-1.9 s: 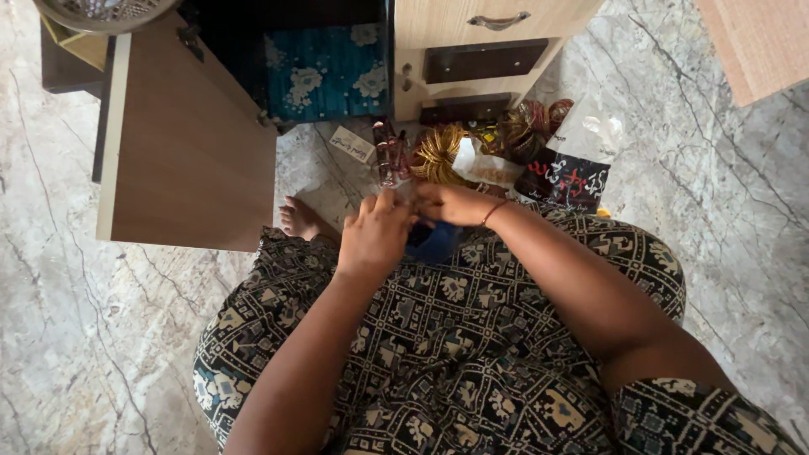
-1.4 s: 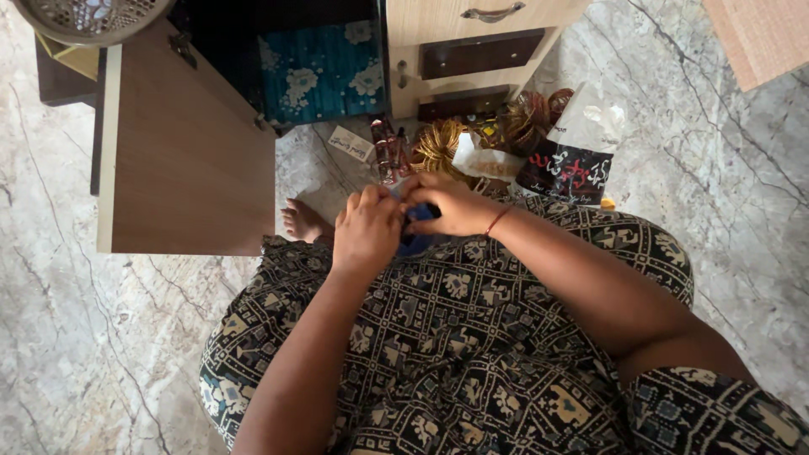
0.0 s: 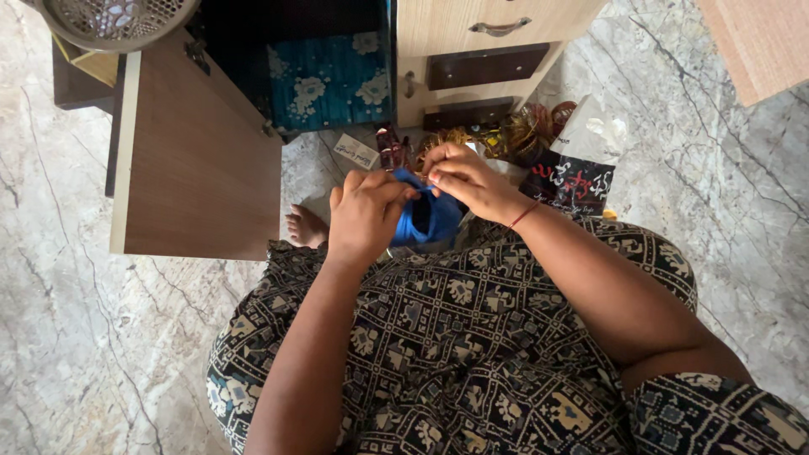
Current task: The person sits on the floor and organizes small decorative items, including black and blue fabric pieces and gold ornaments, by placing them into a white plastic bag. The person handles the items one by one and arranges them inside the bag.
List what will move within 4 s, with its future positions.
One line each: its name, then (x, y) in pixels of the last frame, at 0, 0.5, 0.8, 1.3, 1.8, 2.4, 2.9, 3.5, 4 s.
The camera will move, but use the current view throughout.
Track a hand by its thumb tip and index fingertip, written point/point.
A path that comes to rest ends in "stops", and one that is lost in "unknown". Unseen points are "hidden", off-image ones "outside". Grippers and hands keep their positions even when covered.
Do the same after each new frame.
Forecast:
small blue plastic bag: (423, 215) (408, 198) (399, 190) (403, 193) (397, 191) (403, 200) (426, 222) (430, 217) (412, 240)
left hand: (404, 197)/(407, 192) (372, 184)/(380, 179) (357, 178)/(362, 175) (355, 181)/(359, 175) (334, 178)/(337, 176) (347, 197)/(348, 197) (400, 203)/(390, 196) (404, 201)/(393, 194) (424, 212)/(412, 206)
right hand: (434, 178)/(431, 184) (435, 178)/(447, 174) (438, 179)/(454, 185) (441, 179)/(456, 184) (453, 176)/(463, 175) (466, 183)/(471, 187) (442, 195)/(428, 194) (441, 188)/(424, 183) (423, 223)/(413, 203)

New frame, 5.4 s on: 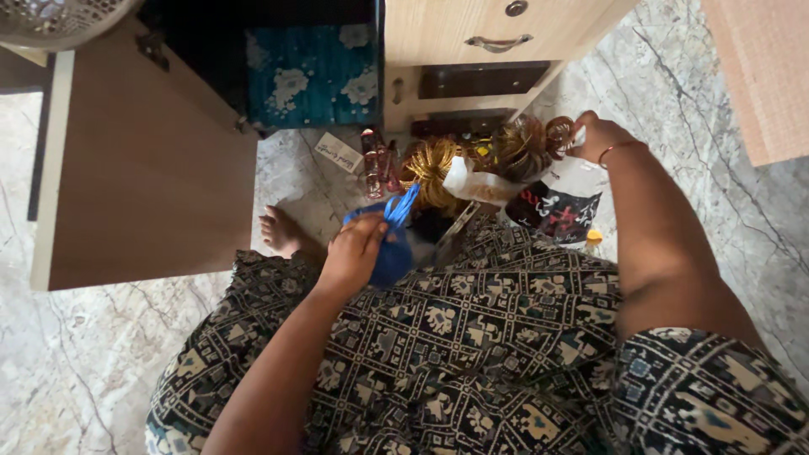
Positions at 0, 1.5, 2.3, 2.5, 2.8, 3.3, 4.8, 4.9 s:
small blue plastic bag: (383, 246) (405, 231) (411, 196) (416, 212) (431, 198) (314, 209) (341, 208) (344, 210)
white plastic bag with black printed panel: (560, 198) (428, 217) (423, 250) (421, 185) (441, 197) (323, 207) (345, 223) (354, 227)
small black fabric piece: (432, 225) (432, 225) (432, 225) (432, 225) (432, 225) (432, 225) (346, 219) (354, 220)
left hand: (382, 226)/(386, 228) (393, 211)/(397, 212) (387, 219)/(373, 206) (374, 215)/(369, 205) (388, 209)/(381, 204) (289, 191)/(285, 191) (312, 187)/(309, 185) (303, 188)/(302, 186)
right hand: (568, 156)/(581, 131) (408, 275)/(391, 189) (422, 198)/(426, 157) (427, 201)/(420, 177) (434, 179)/(435, 186) (434, 199)/(441, 203) (342, 235)/(324, 204) (352, 233)/(338, 209)

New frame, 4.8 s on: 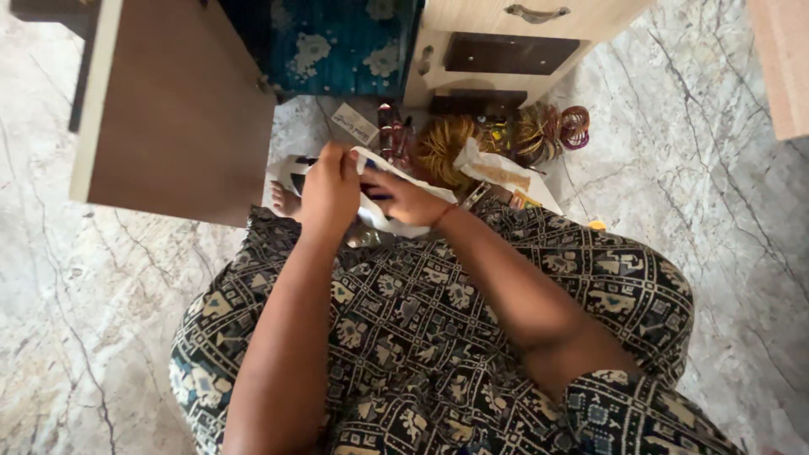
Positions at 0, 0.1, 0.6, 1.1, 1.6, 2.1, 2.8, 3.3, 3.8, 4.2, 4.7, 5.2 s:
small blue plastic bag: (373, 179) (376, 182) (469, 166) (568, 212) hidden hidden hidden hidden hidden hidden hidden hidden
white plastic bag with black printed panel: (377, 193) (385, 201) (498, 182) (598, 212) (545, 180) (555, 215) stops
clear zip bag with blue seal: (367, 236) (367, 236) (367, 236) (367, 236) (391, 225) (403, 229) (438, 195) (434, 224) (428, 242) (435, 237) (423, 226) (401, 228)
black tassel bunch with gold caps: hidden hidden hidden hidden hidden hidden hidden hidden hidden hidden (420, 222) (455, 168)
left hand: (349, 154)/(345, 153) (342, 153)/(341, 152) (439, 138)/(447, 139) (548, 189)/(547, 183) (401, 229)/(398, 223) (420, 229)/(417, 221) (436, 189)/(427, 174) (399, 228)/(389, 202) (410, 255)/(422, 245) (403, 252)/(405, 243) (393, 238)/(393, 227) (370, 228)/(362, 214)
right hand: (370, 207)/(354, 175) (380, 206)/(366, 182) (556, 179)/(550, 176) (592, 200)/(582, 201) (511, 214)/(507, 203) (463, 238)/(459, 228) (461, 173)/(463, 131) (466, 218)/(452, 213) (413, 255)/(406, 248) (405, 240)/(411, 223) (438, 226)/(422, 217) (491, 169)/(488, 149)

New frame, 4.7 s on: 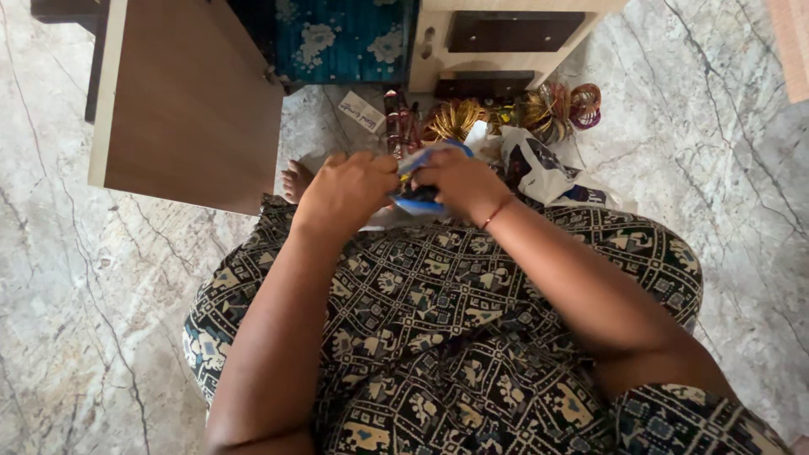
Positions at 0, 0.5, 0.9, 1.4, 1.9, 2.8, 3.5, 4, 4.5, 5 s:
clear zip bag with blue seal: (417, 190) (399, 197) (396, 200) (374, 161) stops
black tassel bunch with gold caps: (417, 190) (446, 130) (464, 147) (456, 151) (387, 157) (427, 155) (447, 191) (432, 165) (388, 180) (437, 206)
left hand: (387, 201)/(387, 191) (370, 199)/(361, 185) (384, 184)/(380, 166) (409, 158)/(415, 129) (376, 132)/(373, 125) (396, 181)/(396, 181) (443, 173)/(438, 155) (408, 154)/(407, 140) (383, 138)/(394, 142) (433, 186)/(441, 185)
right hand: (435, 193)/(418, 185) (481, 129)/(478, 109) (496, 119)/(475, 102) (482, 118)/(455, 107) (451, 154)/(430, 132) (471, 120)/(462, 114) (460, 139)/(448, 146) (513, 75)/(507, 83) (507, 120)/(502, 118) (453, 150)/(439, 146)

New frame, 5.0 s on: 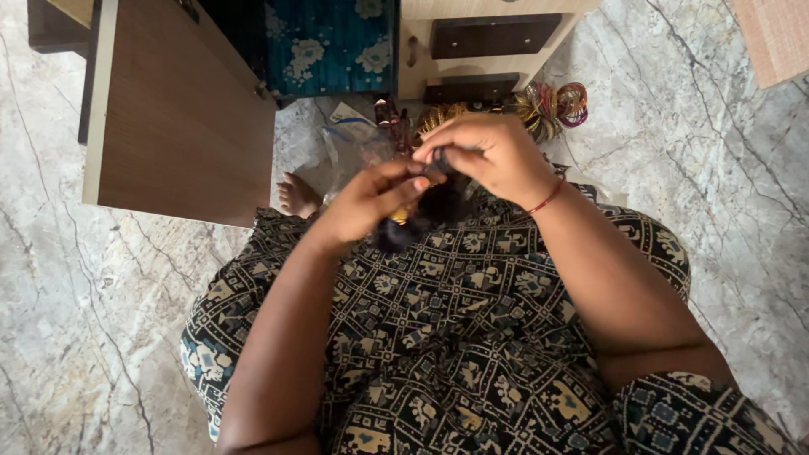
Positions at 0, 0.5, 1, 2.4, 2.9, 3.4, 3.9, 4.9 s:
black tassel bunch with gold caps: (423, 209) (429, 199) (449, 112) (440, 176) (426, 201) (420, 199) (443, 159) (414, 198)
left hand: (418, 189)/(427, 188) (433, 228)/(442, 221) (374, 180)/(370, 163) (390, 215)/(380, 197) (443, 189)/(430, 166) (428, 195)/(420, 176) (384, 213)/(367, 176) (390, 197)/(372, 185)
right hand: (435, 153)/(420, 150) (457, 117)/(450, 121) (463, 122)/(460, 129) (459, 112)/(453, 124) (431, 158)/(421, 151) (438, 142)/(423, 133) (450, 120)/(440, 117) (424, 164)/(415, 162)

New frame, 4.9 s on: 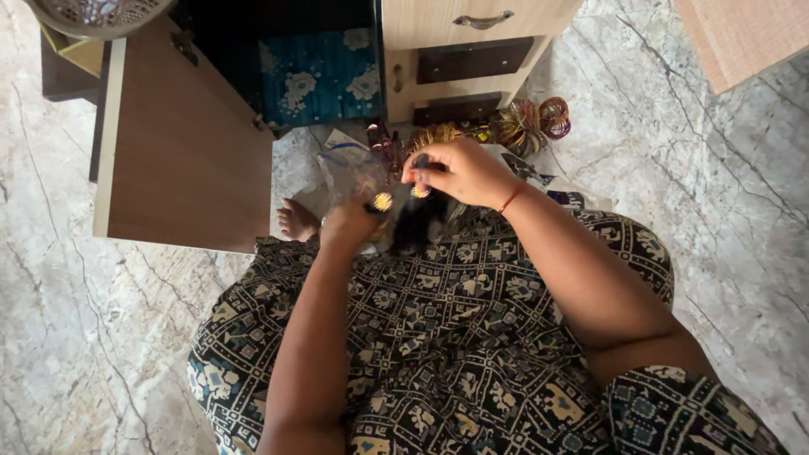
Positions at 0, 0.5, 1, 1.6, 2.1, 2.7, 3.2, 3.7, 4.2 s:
white plastic bag with black printed panel: (531, 177) (531, 177) (531, 177) (531, 177) (531, 177) (531, 177) (531, 177) (554, 159) (519, 163)
black tassel bunch with gold caps: (411, 212) (412, 201) (415, 213) (433, 173) (412, 210) (454, 201) (462, 177) (504, 116) (538, 130)
left hand: (389, 213)/(372, 202) (416, 220)/(396, 162) (432, 218)/(435, 199) (389, 208)/(377, 184) (436, 198)/(439, 184) (475, 213)/(465, 172) (484, 191)/(473, 134) (547, 202)/(522, 172) (478, 172)/(479, 159)
right hand: (416, 179)/(408, 178) (409, 180)/(400, 180) (419, 160)/(408, 158) (439, 144)/(429, 144) (418, 165)/(409, 161) (467, 158)/(465, 163) (481, 170)/(498, 175) (542, 87)/(548, 116) (588, 58)/(573, 111)

